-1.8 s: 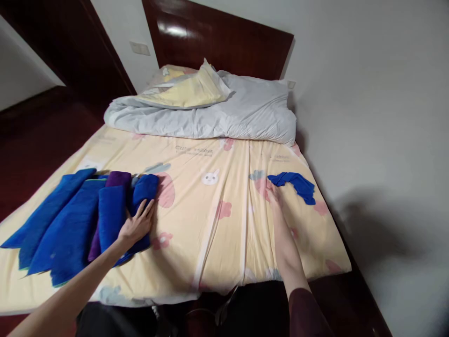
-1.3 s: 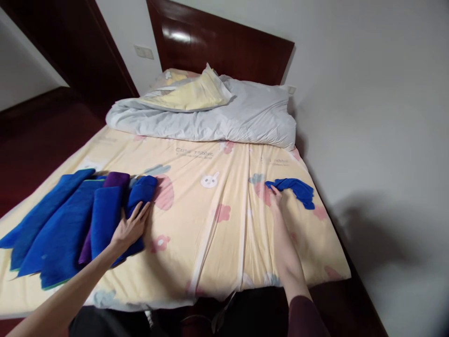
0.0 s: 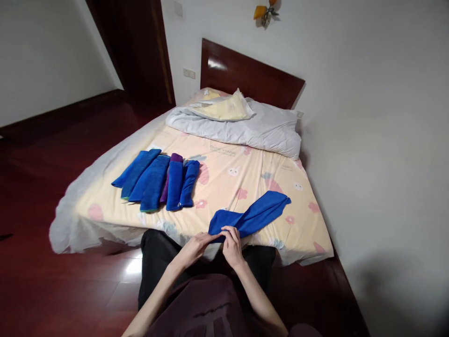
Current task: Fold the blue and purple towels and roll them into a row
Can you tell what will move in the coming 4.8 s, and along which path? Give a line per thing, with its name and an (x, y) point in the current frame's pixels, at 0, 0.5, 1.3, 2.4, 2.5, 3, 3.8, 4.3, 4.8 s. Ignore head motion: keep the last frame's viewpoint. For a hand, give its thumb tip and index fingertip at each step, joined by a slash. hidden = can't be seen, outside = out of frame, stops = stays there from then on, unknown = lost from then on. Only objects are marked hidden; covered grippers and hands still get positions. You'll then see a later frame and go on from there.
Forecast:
blue towel: (250, 218) (237, 232) (205, 241) (257, 220) (257, 222) (260, 213) (250, 202) (249, 203) (254, 204)
left hand: (205, 243)/(221, 238) (183, 240)/(197, 236) (124, 224)/(127, 222) (170, 183)/(171, 182) (172, 184)/(173, 182) (208, 168)/(204, 170) (195, 203)/(196, 204) (195, 214)/(200, 216) unknown
right hand: (227, 240)/(217, 233) (244, 233)/(234, 229) (286, 253)/(282, 253) (352, 233)/(349, 232) (355, 233)/(352, 231) (329, 202)/(327, 203) (299, 228)/(296, 226) (294, 235)/(288, 233) (284, 230)/(280, 227)

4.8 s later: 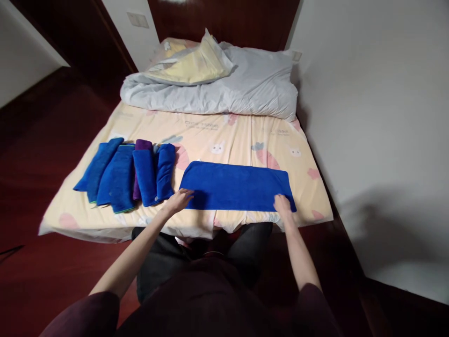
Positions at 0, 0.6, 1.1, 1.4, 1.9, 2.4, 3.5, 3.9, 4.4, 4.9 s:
right hand: (280, 204)/(275, 202) (214, 196)/(211, 185) (243, 191)/(242, 185) (274, 194)/(273, 188) (285, 197)/(285, 189) stops

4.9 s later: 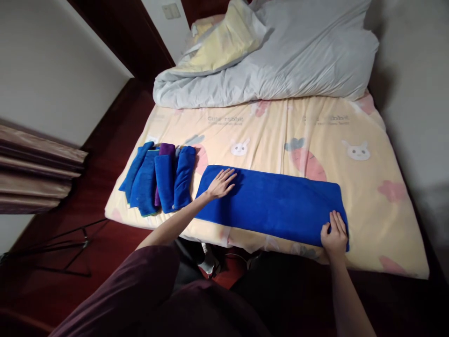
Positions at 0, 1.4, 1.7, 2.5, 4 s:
left hand: (229, 181)/(230, 171) (215, 176)/(212, 165) (215, 176)/(212, 165) (215, 177)/(212, 165) (198, 233)/(193, 217)
right hand: (326, 225)/(330, 212) (242, 190)/(244, 179) (294, 191)/(298, 180) (321, 206)/(330, 194) (312, 254)/(316, 242)

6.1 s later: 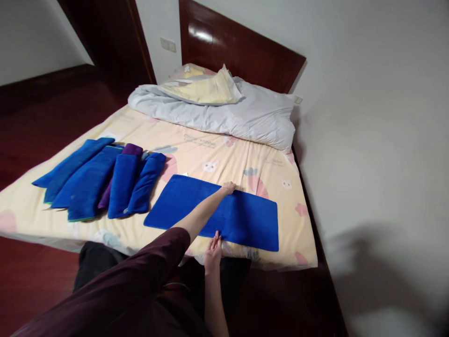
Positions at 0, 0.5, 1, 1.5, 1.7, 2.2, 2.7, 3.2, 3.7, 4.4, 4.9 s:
blue towel: (217, 211) (218, 212) (224, 212) (220, 214) (215, 214) (200, 197) (174, 224) (189, 197) (194, 191) (196, 209) (191, 217)
left hand: (234, 191)/(234, 191) (233, 189)/(234, 188) (232, 185)/(235, 184) (225, 168)/(229, 167) (214, 159)/(218, 158) (157, 144)/(166, 142) (98, 175)/(124, 162) (154, 146)/(154, 143) (146, 197)/(152, 192) (156, 232)/(156, 228) (150, 243)/(150, 241)

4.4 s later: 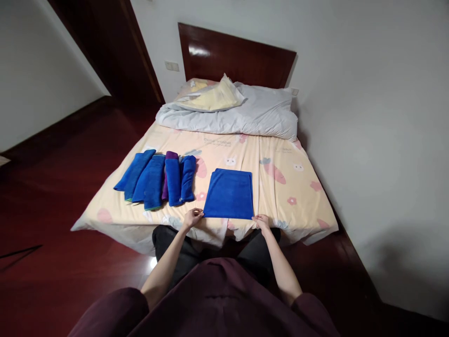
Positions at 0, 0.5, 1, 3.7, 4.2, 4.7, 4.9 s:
left hand: (204, 214)/(202, 212) (203, 221)/(201, 221) (208, 199)/(206, 201) (212, 171)/(213, 171) unknown
right hand: (250, 217)/(256, 218) (250, 224)/(257, 226) (248, 205)/(255, 208) (247, 175)/(246, 175) (245, 173)/(246, 175) unknown

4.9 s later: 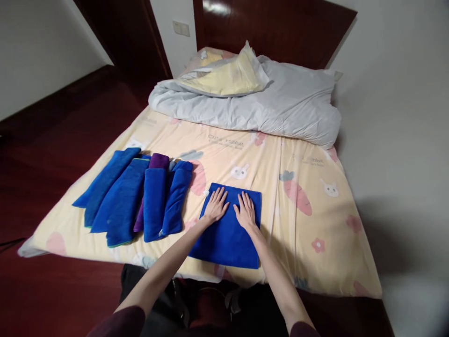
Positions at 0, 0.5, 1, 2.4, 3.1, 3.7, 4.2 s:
left hand: (227, 201)/(227, 189) (227, 218)/(229, 204) (216, 234)/(215, 218) (189, 255)/(190, 250) (190, 252)/(188, 254) (194, 264)/(195, 252) (195, 249)/(195, 246)
right hand: (240, 204)/(242, 193) (231, 218)/(234, 205) (236, 233)/(244, 219) (257, 278)/(257, 265) (256, 273)/(255, 259) (256, 273)/(252, 266) (255, 258)/(256, 252)

